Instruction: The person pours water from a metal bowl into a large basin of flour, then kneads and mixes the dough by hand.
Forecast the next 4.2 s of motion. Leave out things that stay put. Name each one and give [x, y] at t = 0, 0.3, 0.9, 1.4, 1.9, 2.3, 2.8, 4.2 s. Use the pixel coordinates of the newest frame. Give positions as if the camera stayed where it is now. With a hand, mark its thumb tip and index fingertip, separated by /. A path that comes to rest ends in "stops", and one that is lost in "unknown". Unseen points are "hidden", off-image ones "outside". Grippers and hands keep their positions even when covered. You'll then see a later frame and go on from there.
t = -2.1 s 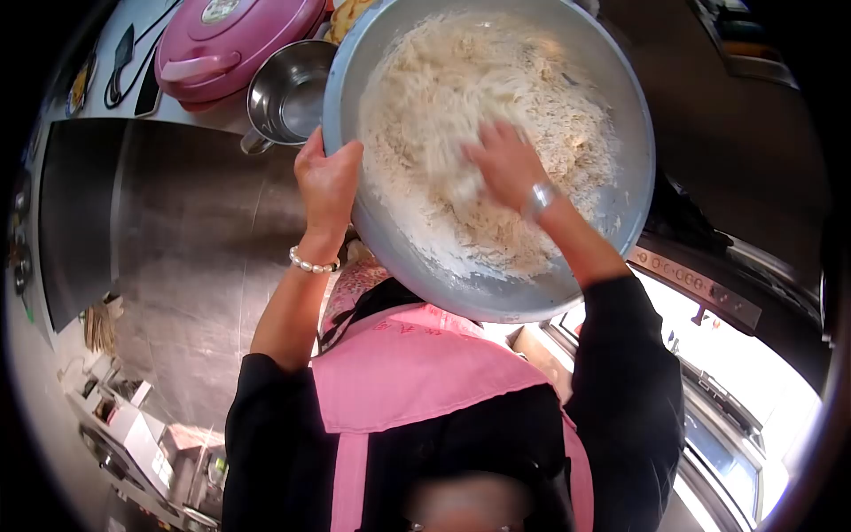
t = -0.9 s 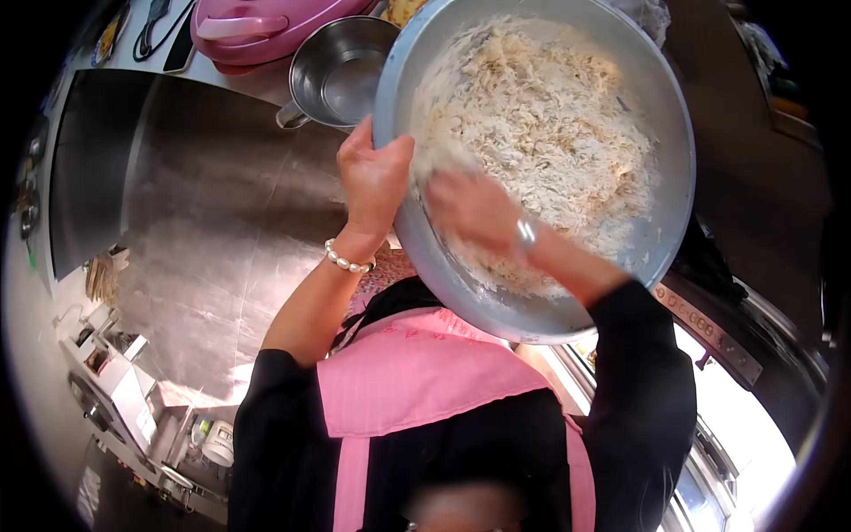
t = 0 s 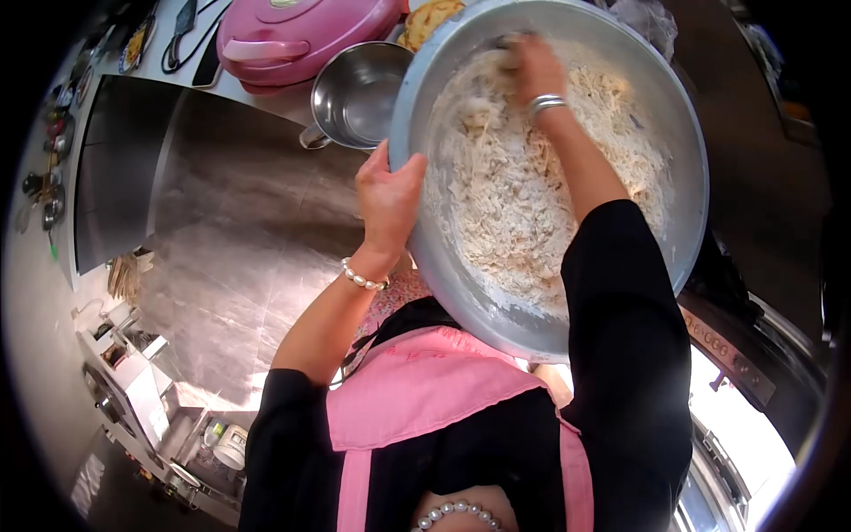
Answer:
large metal basin: [549, 176] [553, 182] [552, 173] [560, 178] [554, 181] [559, 187] [567, 187] [573, 182]
shaggy flour dough: [532, 180] [560, 175] [549, 182] [568, 186] [545, 178] stops
right hand: [508, 60]/[512, 47] [450, 180]/[441, 171] [569, 87]/[572, 73] [529, 290]/[524, 282] [587, 104]/[587, 76] [604, 258]/[603, 240] [597, 252]/[585, 221] [647, 166]/[652, 155]

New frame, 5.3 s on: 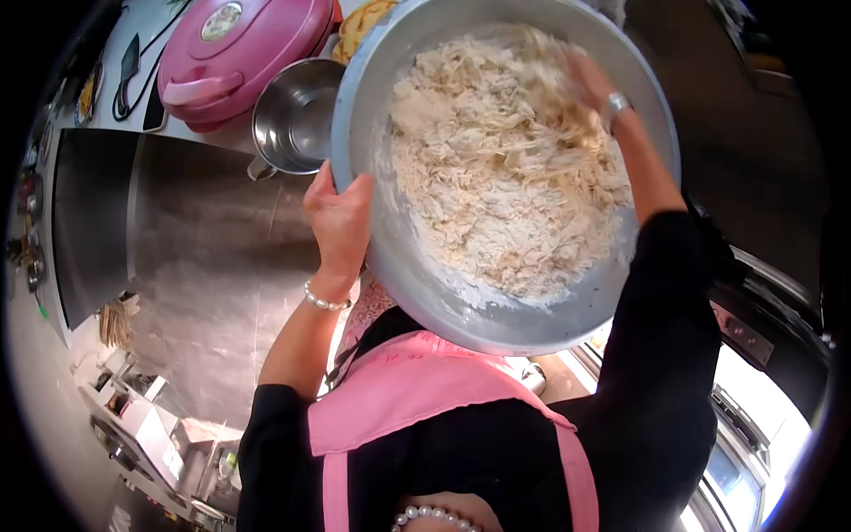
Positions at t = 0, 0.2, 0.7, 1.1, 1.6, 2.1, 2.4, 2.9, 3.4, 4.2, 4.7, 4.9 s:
large metal basin: [505, 169] [505, 185] [496, 184] [503, 184] [506, 176] [515, 174] [526, 176] [530, 174] [531, 165] [519, 160] [518, 157] [523, 168]
shaggy flour dough: [505, 164] [514, 176] [494, 186] [502, 179] [506, 169] [503, 169] [516, 172] [518, 174] [504, 166] [503, 182] [491, 171] [506, 193]
right hand: [509, 70]/[503, 49] [452, 188]/[439, 164] [494, 127]/[462, 102] [488, 124]/[486, 93] [570, 123]/[573, 106] [577, 133]/[589, 100] [573, 254]/[569, 208] [521, 182]/[515, 149] [611, 146]/[608, 136] [502, 139]/[480, 126] [511, 76]/[513, 68] [491, 175]/[494, 180]

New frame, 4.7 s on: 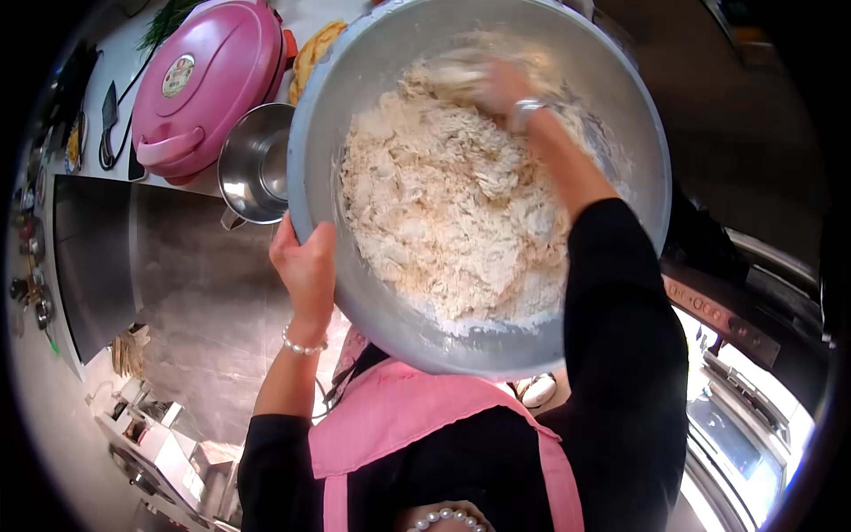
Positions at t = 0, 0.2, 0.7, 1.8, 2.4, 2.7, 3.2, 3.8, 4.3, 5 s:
large metal basin: [479, 184] [484, 196] [484, 190] [478, 201] [474, 198] [479, 200] [495, 203] [498, 192] [498, 174] [503, 170]
shaggy flour dough: [463, 193] [472, 220] [477, 191] [473, 189] [473, 183] [470, 184] [482, 193] [488, 196] [473, 180] [472, 182]
right hand: [473, 90]/[476, 80] [454, 204]/[459, 208] [542, 129]/[531, 102] [535, 114]/[515, 86] [564, 218]/[564, 184] [499, 245]/[483, 211] [516, 220]/[498, 174] [478, 211]/[467, 182] [565, 85]/[561, 76] [465, 49]/[461, 45]

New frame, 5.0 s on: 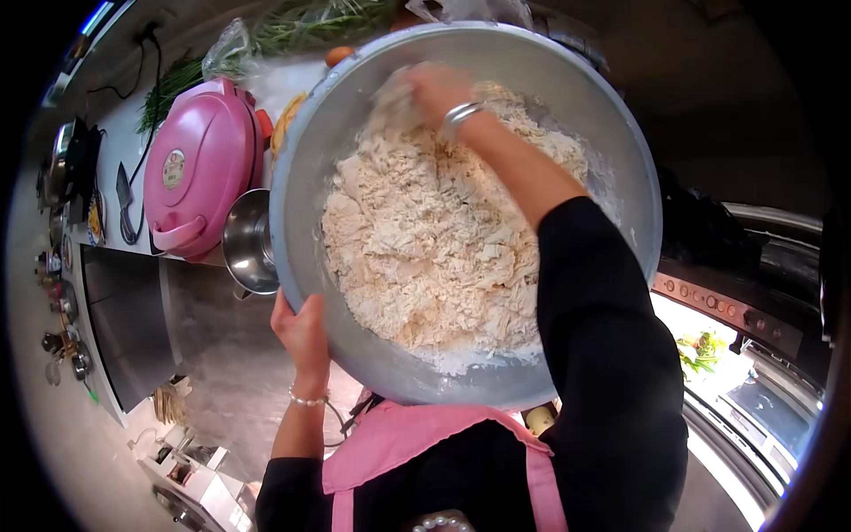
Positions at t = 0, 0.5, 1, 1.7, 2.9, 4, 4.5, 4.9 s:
large metal basin: [465, 215] [456, 217] [455, 219] [430, 248] [456, 240] [462, 249] [454, 271] [438, 279]
shaggy flour dough: [445, 229] [437, 230] [439, 225] [434, 237] [454, 228] [459, 227] [447, 266] [451, 249]
left hand: [313, 293]/[311, 280] [311, 296]/[310, 288] [311, 295]/[308, 282] [284, 290]/[305, 284] [306, 293]/[306, 278] stops
right hand: [412, 101]/[409, 97] [410, 112]/[414, 107] [461, 84]/[461, 74] [369, 335]/[365, 327] [561, 125]/[553, 115] [604, 268]/[598, 256] [452, 379]/[452, 358] [556, 351]/[560, 337]

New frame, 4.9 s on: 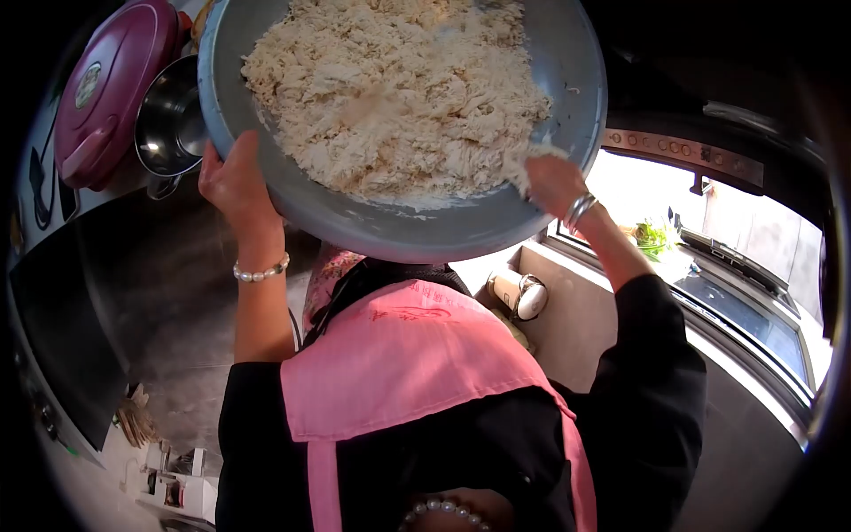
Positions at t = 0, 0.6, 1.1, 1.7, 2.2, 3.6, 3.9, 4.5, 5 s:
large metal basin: [402, 88] [401, 89] [413, 84] [412, 78] [392, 40] [379, 55] [371, 50] [376, 53] [376, 57]
shaggy flour dough: [396, 96] [400, 98] [401, 83] [399, 78] [391, 83] [388, 71] [381, 65] [396, 69] [385, 73]
right hand: [529, 184]/[529, 171] [526, 185]/[520, 168] [431, 219]/[410, 199] [535, 178]/[528, 167] outside [353, 75]/[343, 75] [326, 126]/[304, 126] [333, 38]/[327, 37] [356, 89]/[318, 81]

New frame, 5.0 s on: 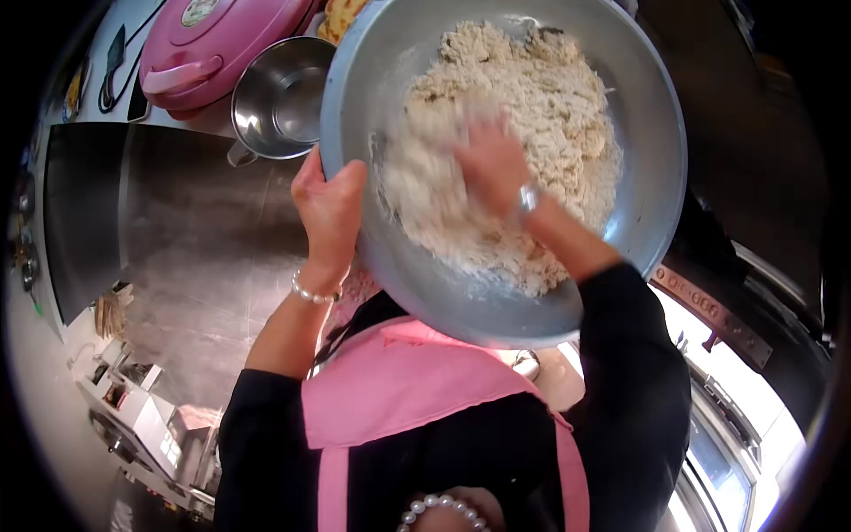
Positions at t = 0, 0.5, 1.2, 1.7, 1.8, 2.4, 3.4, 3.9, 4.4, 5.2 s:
large metal basin: [504, 160] [505, 168] [506, 164] [506, 170] [504, 160] [512, 157] [523, 154] [515, 148] [505, 155] [460, 201]
shaggy flour dough: [499, 160] [498, 155] [488, 155] [490, 159] [487, 155] [487, 149] [500, 155] [494, 145] [492, 173] [523, 181]
right hand: [466, 160]/[436, 137] [494, 102]/[484, 90] [546, 95]/[534, 59] [547, 234]/[527, 209] [563, 144]/[556, 112] [569, 110]/[565, 84] [522, 216]/[510, 178] [578, 97]/[578, 83] [516, 162]/[506, 152] [449, 119]/[446, 99]

